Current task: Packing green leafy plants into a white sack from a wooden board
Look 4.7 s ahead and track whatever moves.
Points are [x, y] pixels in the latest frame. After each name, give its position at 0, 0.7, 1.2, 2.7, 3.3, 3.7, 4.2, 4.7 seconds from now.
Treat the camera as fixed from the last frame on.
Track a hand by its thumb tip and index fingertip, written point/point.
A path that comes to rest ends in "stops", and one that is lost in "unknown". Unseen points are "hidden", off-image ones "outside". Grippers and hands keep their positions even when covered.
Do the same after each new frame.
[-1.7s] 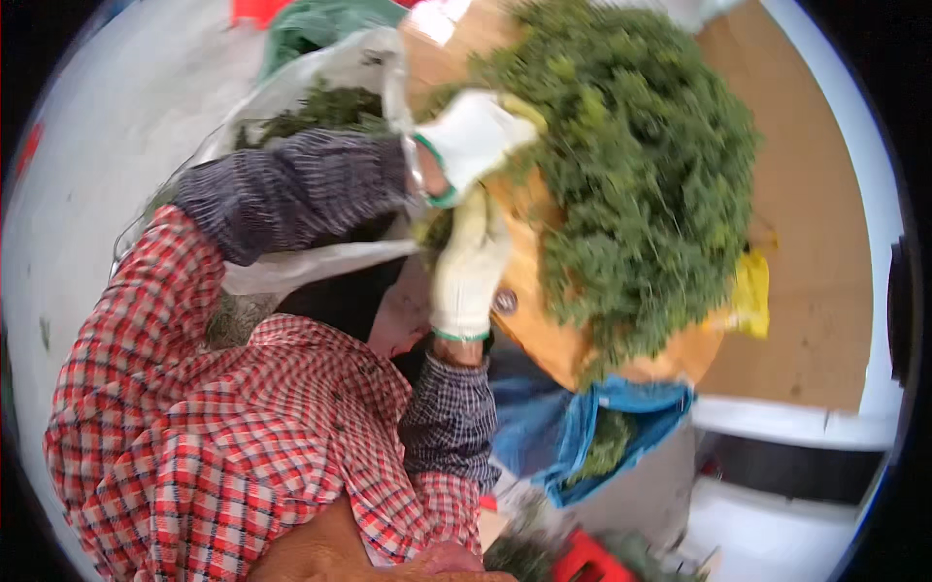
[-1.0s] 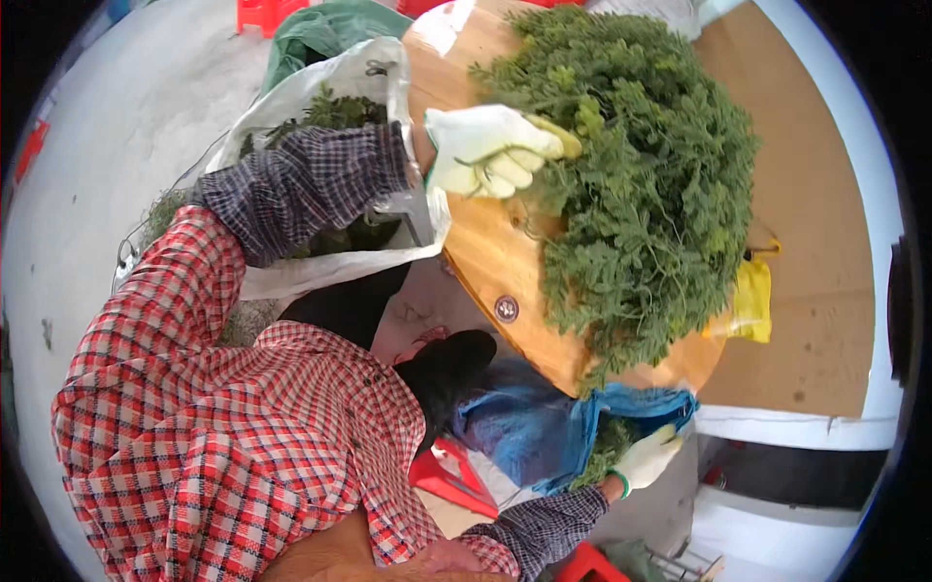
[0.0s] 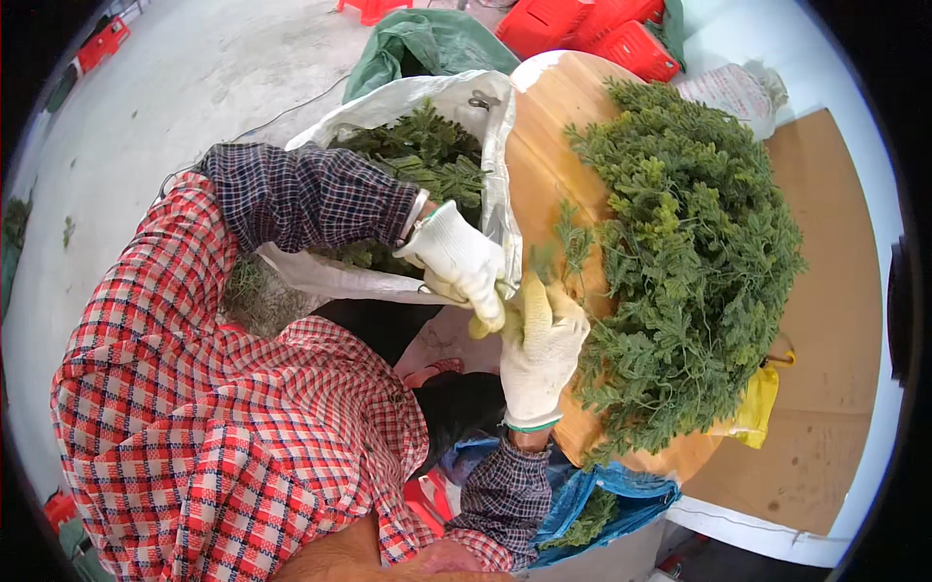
green leafy sprig: [540, 265] [496, 315] hidden hidden hidden hidden hidden hidden
green leafy sprig: [572, 237] [572, 237] [572, 237] [572, 237] [569, 203] [573, 224] [551, 263] [523, 248]
left hand: [485, 323]/[481, 324] [444, 393]/[422, 376] [331, 351]/[353, 359] [559, 313]/[582, 287] [553, 204]/[543, 203] [542, 228]/[535, 209] [522, 254]/[534, 233] [456, 337]/[455, 313]
right hand: [520, 323]/[536, 290] [469, 353]/[478, 347] [432, 430]/[437, 426] [579, 312]/[583, 303] [619, 321]/[635, 312] [625, 319]/[642, 312] [542, 277]/[567, 248] [479, 397]/[489, 392]

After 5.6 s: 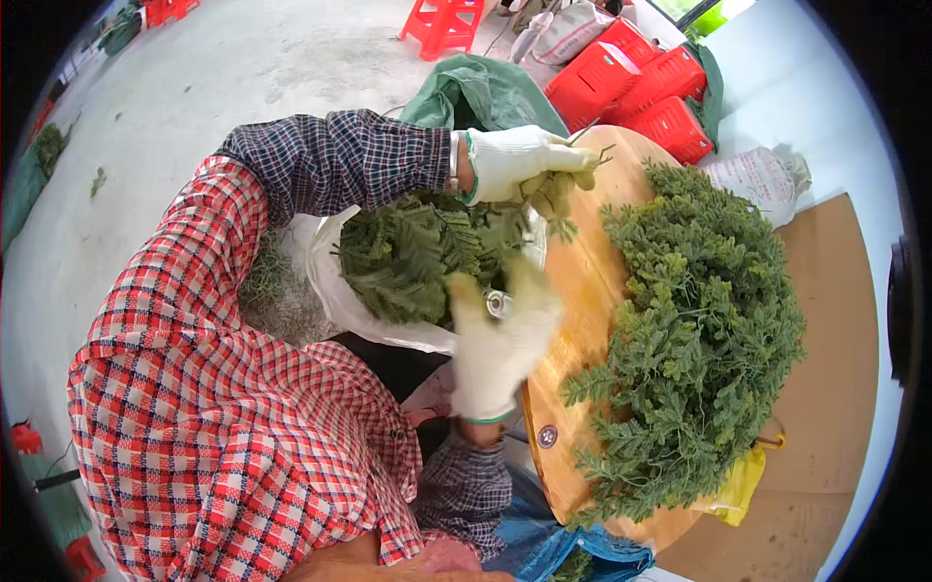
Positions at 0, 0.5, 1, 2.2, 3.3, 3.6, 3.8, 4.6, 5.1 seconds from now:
green leafy sprig: [550, 198] [560, 323] [448, 471] outside hidden hidden hidden hidden hidden
left hand: [609, 176]/[597, 202] [634, 298]/[618, 315] [505, 356]/[495, 365] [236, 119]/[236, 124] [563, 398]/[579, 373] [549, 374]/[559, 364] [586, 388]/[594, 378] [634, 476]/[622, 464] [642, 483]/[633, 466]
right hand: [459, 294]/[521, 263] [543, 304]/[569, 292] [450, 465]/[456, 467] outside [570, 574]/[575, 570] outside outside [620, 480]/[629, 479] [601, 476]/[613, 474]

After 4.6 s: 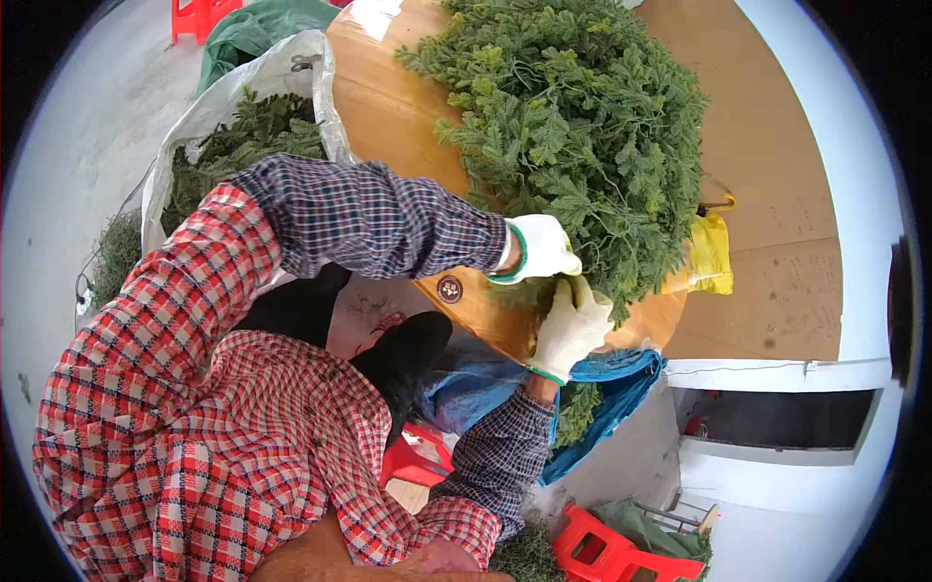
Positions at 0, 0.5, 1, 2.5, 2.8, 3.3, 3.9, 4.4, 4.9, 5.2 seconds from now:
green fir sprig: hidden hidden [465, 275] [395, 206] [389, 209] [388, 197] [389, 174] [376, 175] [377, 179] [382, 186]
branched green sprig: hidden hidden hidden [449, 201] [451, 204] [461, 213] [456, 201] [460, 204] [464, 201] [469, 212]
left hand: [574, 271]/[555, 266] [591, 275]/[571, 262] [561, 257]/[540, 252] [430, 147]/[437, 158] [444, 159]/[450, 176] [447, 152]/[440, 165] [459, 124]/[453, 141] [452, 135]/[430, 158] [443, 148]/[442, 165] [451, 146]/[418, 162]
right hand: [563, 283]/[574, 277] [543, 290]/[553, 281] [586, 252]/[594, 239] [597, 236]/[599, 231] [477, 234]/[537, 181] [496, 202]/[499, 177] [505, 196]/[502, 178] [522, 187]/[530, 166] [527, 192]/[526, 175] [546, 181]/[560, 165]

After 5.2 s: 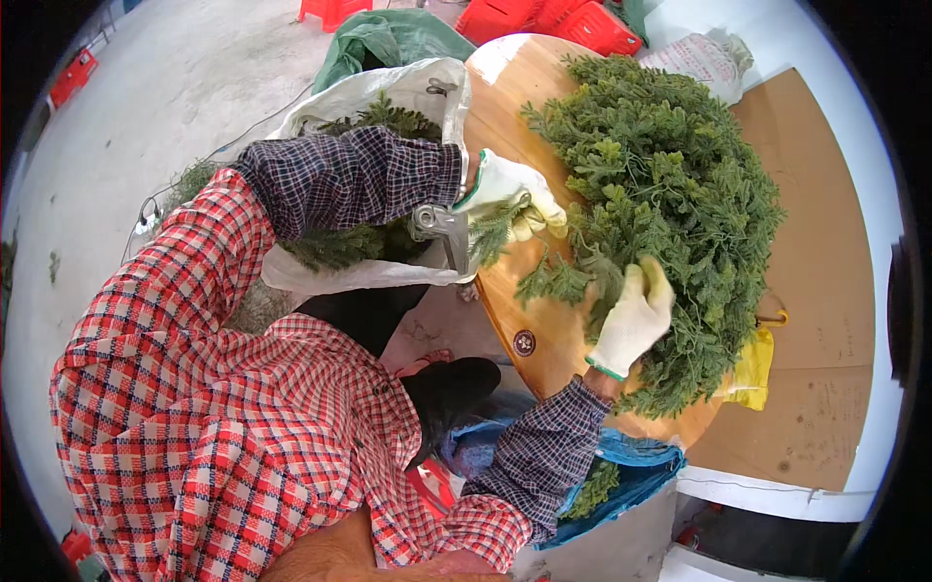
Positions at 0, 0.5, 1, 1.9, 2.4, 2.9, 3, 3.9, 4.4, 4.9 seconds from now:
green fir sprig: [492, 233] [495, 233] [499, 244] [495, 262] [544, 277] [526, 205] [521, 199] [531, 205] [493, 289] [502, 326]
branched green sprig: [559, 279] [550, 275] [550, 280] [540, 302] [362, 382] [302, 228] hidden hidden hidden hidden
left hand: [563, 215]/[532, 221] [563, 216]/[551, 228] [564, 221]/[563, 238] [573, 245]/[566, 249] [591, 216]/[578, 222] [572, 158]/[560, 158] [567, 152]/[556, 159] [566, 178]/[555, 190] [520, 196]/[499, 173] outside
right hand: [634, 270]/[648, 258] [557, 288]/[572, 271] [524, 276]/[576, 259] [542, 280]/[540, 276] [380, 336]/[369, 337] [320, 225]/[342, 221] [338, 222]/[356, 218] [525, 217]/[562, 191] [505, 225]/[487, 233] [549, 282]/[552, 269]

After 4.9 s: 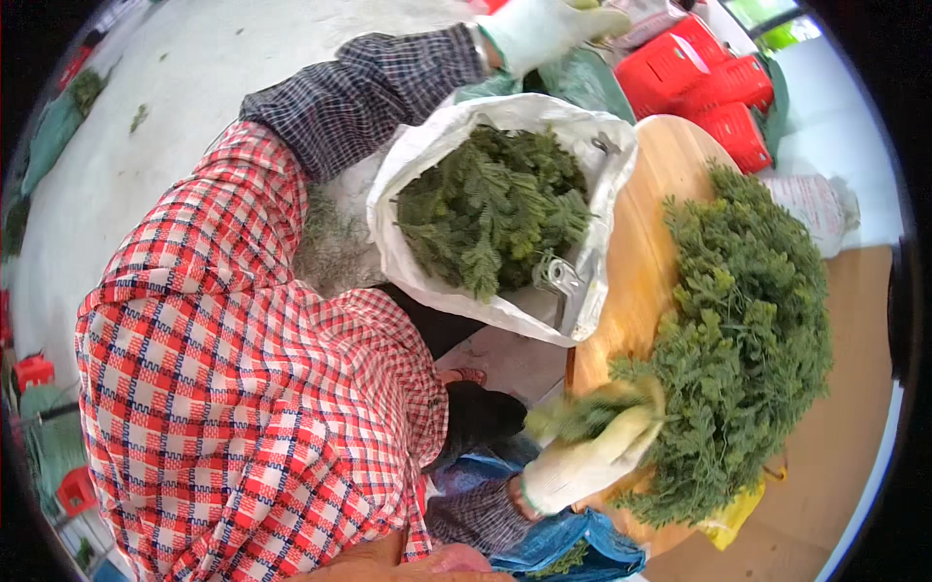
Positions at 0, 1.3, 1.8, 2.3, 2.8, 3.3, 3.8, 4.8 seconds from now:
green fir sprig: [585, 412] [539, 327] [479, 302] [603, 484] [572, 514] hidden hidden hidden
green fir sprig: hidden [639, 367] [639, 367] [639, 367] [639, 367] [639, 367] [639, 367] [584, 374]
left hand: [613, 17]/[601, 30] [447, 267]/[455, 235] [442, 257]/[443, 243] [448, 228]/[501, 199] [435, 205]/[484, 187] [445, 240]/[461, 211] [643, 329]/[643, 311] [662, 334]/[655, 337]
right hand: [645, 398]/[645, 381] [553, 322]/[554, 310] [490, 304]/[497, 297] [602, 495]/[611, 487] [554, 495]/[549, 498] [593, 518]/[591, 520] [701, 334]/[709, 344] [693, 360]/[695, 349]

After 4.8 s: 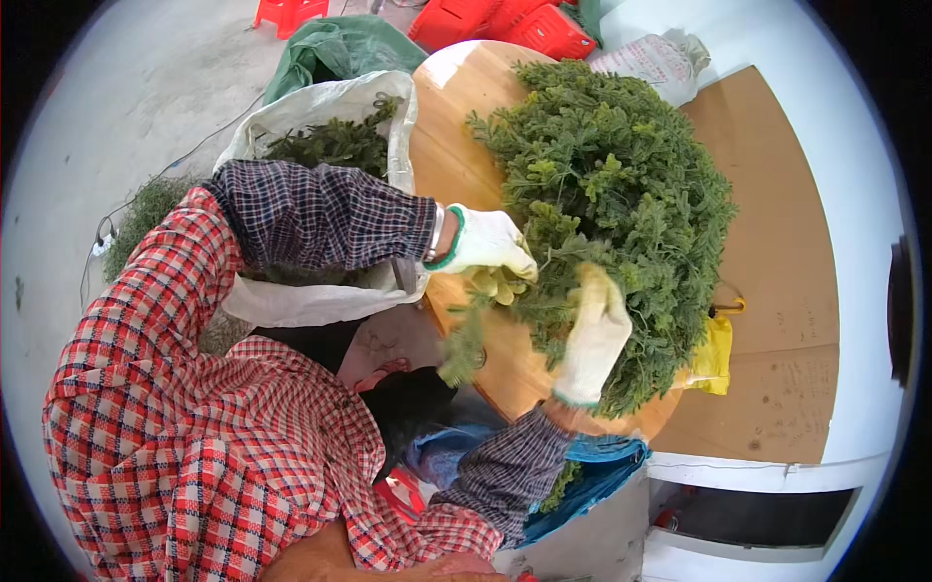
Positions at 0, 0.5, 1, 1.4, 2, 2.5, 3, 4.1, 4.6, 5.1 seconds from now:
green fir sprig: [466, 342] [434, 292] [433, 291] [439, 297] [444, 291] [467, 330] [432, 311] [426, 294] [410, 357] [404, 439]
green leafy sprig: [548, 308] [548, 308] [548, 308] [548, 308] [548, 308] [517, 304] [490, 515] hidden hidden hidden
left hand: [537, 272]/[536, 279] [493, 253]/[481, 263] [493, 242]/[486, 254] [508, 235]/[500, 257] [477, 284]/[479, 290] [475, 332]/[458, 320] [454, 308]/[436, 287] [519, 191]/[488, 237] [463, 219]/[443, 264] [210, 142]/[235, 134]
right hand: [584, 285]/[584, 274] [582, 304]/[604, 295] [565, 332]/[568, 323] [484, 313]/[495, 310] [494, 319]/[513, 302] [508, 332]/[516, 322] [496, 505]/[491, 501] [477, 274]/[489, 258] [415, 319]/[409, 315] [399, 407]/[392, 400]

